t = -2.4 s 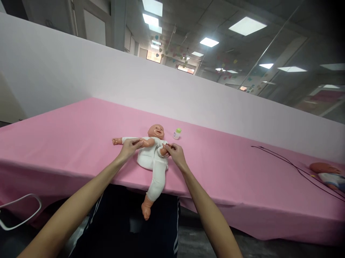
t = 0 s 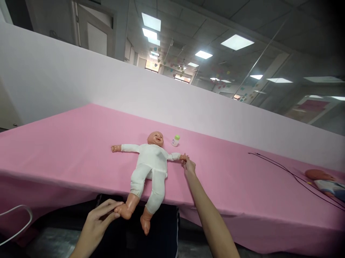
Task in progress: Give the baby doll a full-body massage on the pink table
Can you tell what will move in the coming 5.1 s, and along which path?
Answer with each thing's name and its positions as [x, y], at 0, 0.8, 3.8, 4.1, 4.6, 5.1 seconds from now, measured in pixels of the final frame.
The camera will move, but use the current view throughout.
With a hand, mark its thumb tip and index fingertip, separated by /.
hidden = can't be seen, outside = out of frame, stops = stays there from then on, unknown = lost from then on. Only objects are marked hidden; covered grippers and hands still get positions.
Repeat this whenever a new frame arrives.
left hand: [120, 208]/[124, 206] [120, 200]/[123, 197] [160, 132]/[171, 135] [142, 142]/[146, 143] [120, 151]/[115, 154] unknown
right hand: [184, 150]/[184, 157] [184, 148]/[184, 155] [156, 138]/[157, 131] [162, 153]/[162, 153] [151, 218]/[145, 214] [179, 227]/[180, 212]

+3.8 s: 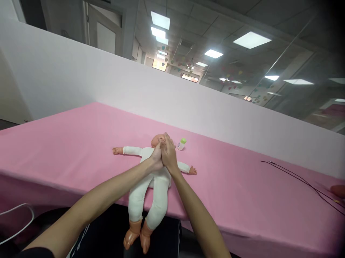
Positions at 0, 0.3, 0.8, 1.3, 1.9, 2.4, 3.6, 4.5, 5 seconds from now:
left hand: [165, 136]/[177, 140] [144, 147]/[148, 147] [120, 154]/[115, 157] unknown
right hand: [160, 142]/[161, 134] [165, 160]/[166, 159] [151, 235]/[144, 227] [182, 251]/[184, 230] [166, 174]/[164, 167] [183, 224]/[178, 208] [163, 176]/[161, 169] [166, 173]/[164, 166] outside/[175, 235]

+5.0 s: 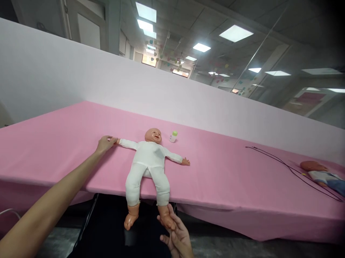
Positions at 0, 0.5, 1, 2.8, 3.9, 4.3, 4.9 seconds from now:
baby doll in white bodysuit: [149, 159] [149, 159] [150, 160] [139, 184] [149, 163] [146, 158] [146, 158]
left hand: [117, 138]/[114, 138] [125, 136]/[122, 134] [152, 129]/[151, 132] unknown
right hand: [173, 231]/[170, 214] [181, 222]/[171, 213] [176, 158]/[168, 162] [168, 155]/[162, 141] [157, 143]/[159, 140] [153, 143]/[154, 141] [160, 150]/[162, 157]

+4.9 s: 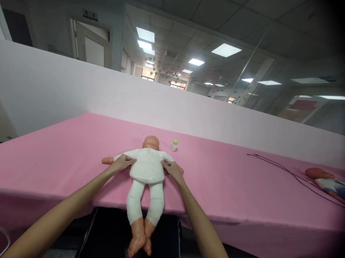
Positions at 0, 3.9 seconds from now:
right hand: [161, 160]/[162, 167] [150, 167]/[149, 167]

